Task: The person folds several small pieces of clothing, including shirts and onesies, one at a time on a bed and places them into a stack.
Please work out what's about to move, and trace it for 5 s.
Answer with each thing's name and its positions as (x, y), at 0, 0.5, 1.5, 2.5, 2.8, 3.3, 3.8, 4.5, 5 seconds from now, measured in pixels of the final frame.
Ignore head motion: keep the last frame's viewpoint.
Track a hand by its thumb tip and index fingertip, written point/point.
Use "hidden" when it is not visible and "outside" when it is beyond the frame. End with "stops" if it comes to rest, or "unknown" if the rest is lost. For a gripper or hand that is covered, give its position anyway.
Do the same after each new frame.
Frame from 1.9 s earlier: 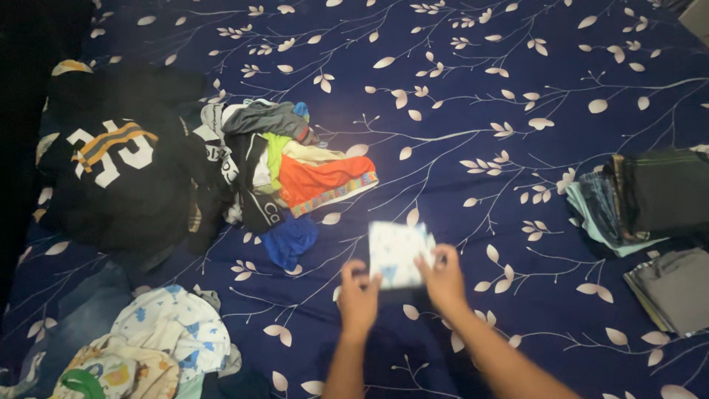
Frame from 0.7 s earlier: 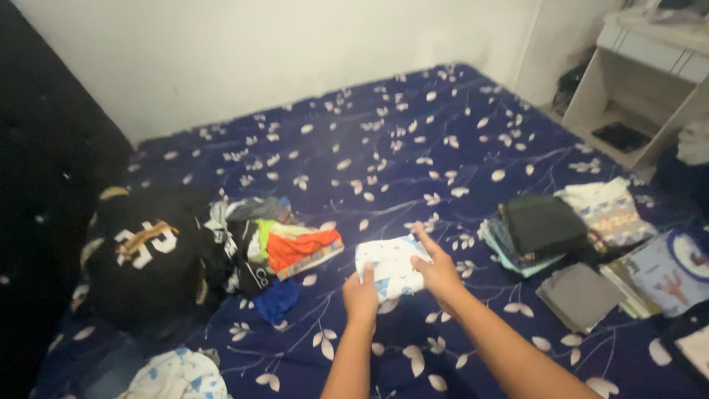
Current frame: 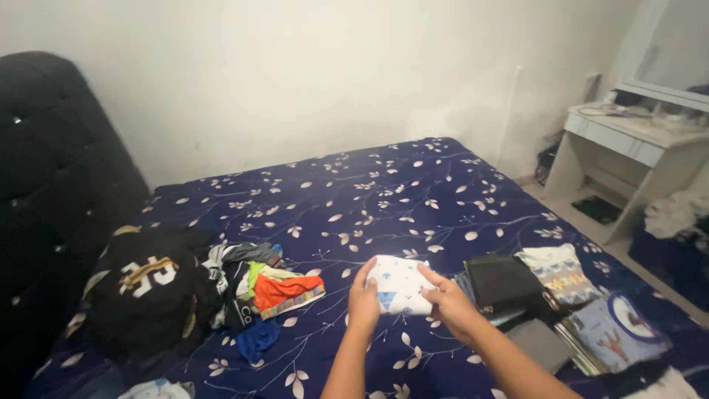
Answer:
white garment with blue print: (401, 286) (501, 305) (552, 351) (525, 328) stops
left hand: (373, 277)/(374, 255) (479, 303)/(484, 269) (522, 345)/(519, 314) (291, 344)/(280, 331) (222, 380)/(214, 367) outside outside outside/(154, 388) (204, 368)/(207, 357)
right hand: (422, 290)/(417, 267) (518, 333)/(527, 302) (558, 371)/(591, 355) (345, 316)/(347, 299) (248, 356)/(253, 334) outside/(180, 398) outside/(215, 395) outside/(169, 393) (280, 352)/(267, 330)

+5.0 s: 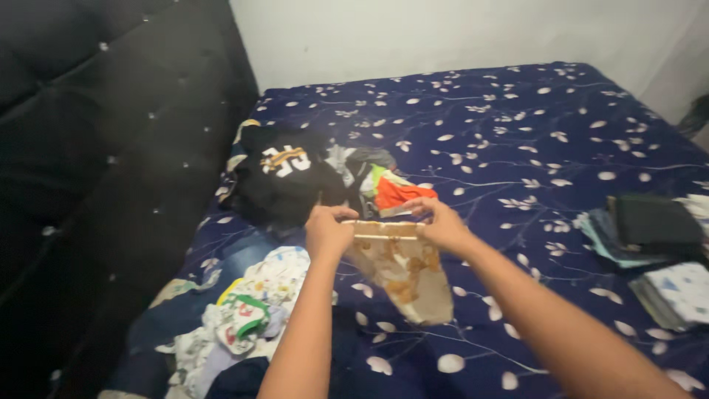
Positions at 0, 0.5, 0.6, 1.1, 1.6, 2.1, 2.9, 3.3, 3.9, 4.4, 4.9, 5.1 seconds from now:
cream shorts with orange lion print: (401, 266) (485, 266) (517, 250) (456, 280) (444, 297) (447, 301) (443, 291) (442, 299) (435, 262) (442, 270) (434, 241) (433, 227)
left hand: (351, 224)/(354, 216) (444, 232)/(450, 231) (477, 223)/(480, 219) (394, 294)/(398, 264) (419, 334)/(431, 322) (410, 281)/(400, 269) (419, 297)/(412, 274) (416, 327)/(426, 318) (401, 268)/(400, 269) (435, 258)/(427, 248) (403, 228)/(411, 233) (411, 233)/(402, 231)
right hand: (416, 230)/(404, 208) (517, 244)/(506, 231) (538, 237)/(527, 227) (447, 333)/(436, 313) (488, 340)/(464, 313) (449, 265)/(462, 264) (448, 283)/(446, 261) (506, 339)/(475, 329) (449, 246)/(454, 233) (464, 283)/(475, 296) (456, 235)/(463, 235) (453, 231)/(467, 224)

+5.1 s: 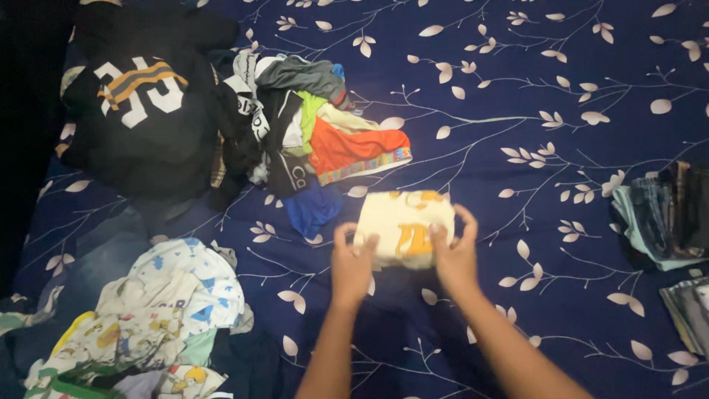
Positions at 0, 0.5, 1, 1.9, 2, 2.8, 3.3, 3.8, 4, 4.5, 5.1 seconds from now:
cream shorts with orange lion print: (405, 228) (410, 278) (394, 287) outside outside outside outside stops
printed tank top with green trim: (67, 390) (67, 390) (67, 390) (67, 390) (67, 390) (67, 390) (67, 390) (67, 390) (67, 390) (67, 390) (174, 370)
left hand: (371, 238)/(359, 230) (401, 300)/(401, 277) (384, 287)/(359, 272) (658, 278)/(645, 242) (708, 281)/(693, 247) (703, 285)/(681, 252) (606, 274)/(579, 240) (363, 317)/(350, 278) (304, 346)/(294, 304) outside/(192, 394) outside
right hand: (436, 231)/(456, 215) (400, 298)/(394, 271) (407, 287)/(422, 267) outside outside outside outside (563, 310)/(540, 255) (476, 360)/(457, 289) outside/(275, 356) outside/(177, 361)

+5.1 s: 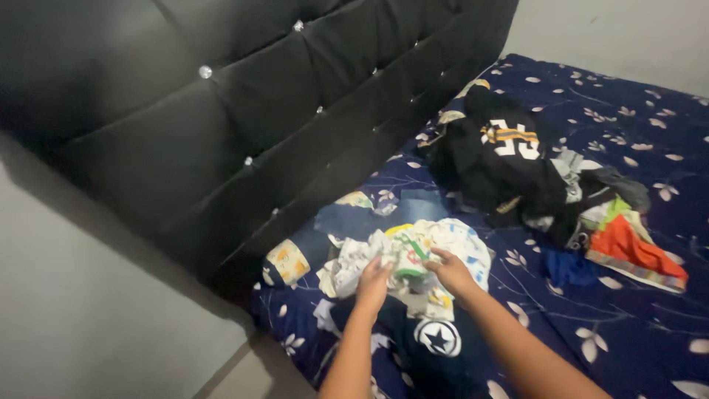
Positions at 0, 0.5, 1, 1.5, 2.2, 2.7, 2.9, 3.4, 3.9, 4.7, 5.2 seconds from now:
printed tank top with green trim: (408, 257) (406, 249) (505, 223) (600, 316) (641, 377) outside (581, 380) (559, 354) (553, 345) (590, 358) (561, 358)
left hand: (388, 269)/(382, 259) (402, 266)/(390, 232) (456, 213)/(453, 212) (538, 282)/(523, 252) (613, 284)/(625, 263) (562, 286)/(585, 284) (507, 304)/(515, 297) (475, 360)/(493, 360) (474, 346)/(484, 349) (491, 356)/(500, 357) (478, 342)/(476, 332)
right hand: (425, 262)/(430, 249) (418, 236)/(418, 240) (565, 206)/(558, 196) (690, 315)/(663, 295) outside outside outside outside outside outside outside

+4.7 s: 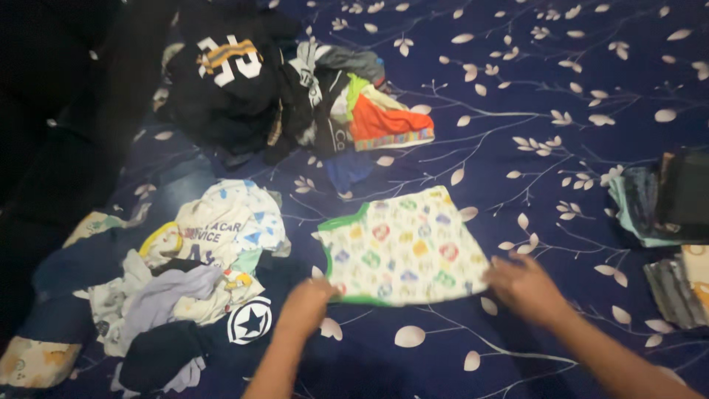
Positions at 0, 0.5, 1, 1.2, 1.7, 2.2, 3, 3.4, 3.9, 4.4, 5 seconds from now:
printed tank top with green trim: (401, 249) (393, 255) (398, 254) (403, 261) (389, 271) (395, 268) (360, 272) (366, 269) (368, 261) (461, 279) (667, 331)
left hand: (329, 299)/(339, 293) (324, 284)/(321, 273) (336, 258)/(323, 235) (340, 251)/(335, 230) (315, 272)/(317, 257) (359, 269)/(333, 241) (333, 280)/(327, 275) (366, 286)/(344, 253) (337, 242)/(363, 242) (446, 288)/(449, 254) (633, 334)/(662, 289)
right hand: (496, 288)/(484, 276) (460, 261)/(465, 249) (452, 229)/(460, 205) (443, 225)/(437, 203) (461, 270)/(459, 250) (446, 251)/(464, 247) (380, 263)/(386, 243) (381, 276)/(391, 248) (367, 297)/(363, 283) (478, 287)/(492, 249) (682, 358)/outside

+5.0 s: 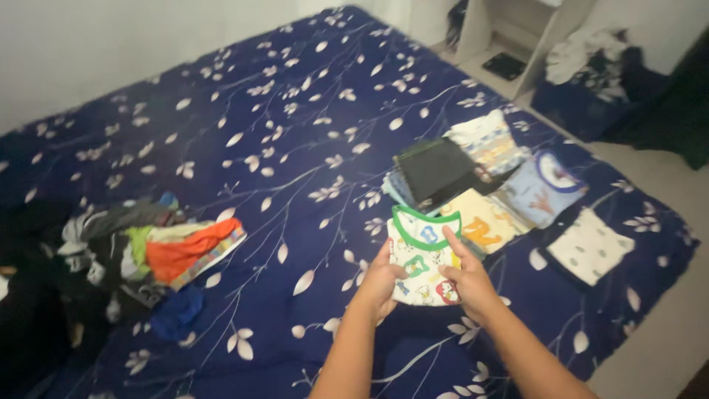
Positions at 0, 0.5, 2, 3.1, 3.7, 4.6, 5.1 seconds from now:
printed tank top with green trim: (424, 258) (505, 283) (561, 186) hidden hidden hidden (591, 271)
lavender garment: outside outside outside outside outside (199, 394) (269, 357)
left hand: (408, 276)/(408, 233) (471, 293)/(481, 240) (511, 189)/(513, 164) outside outside outside outside/(156, 372)
right hand: (439, 270)/(442, 229) (509, 297)/(527, 251) (559, 208)/(586, 188) outside outside (290, 253)/(280, 258) (368, 175)/(350, 180)

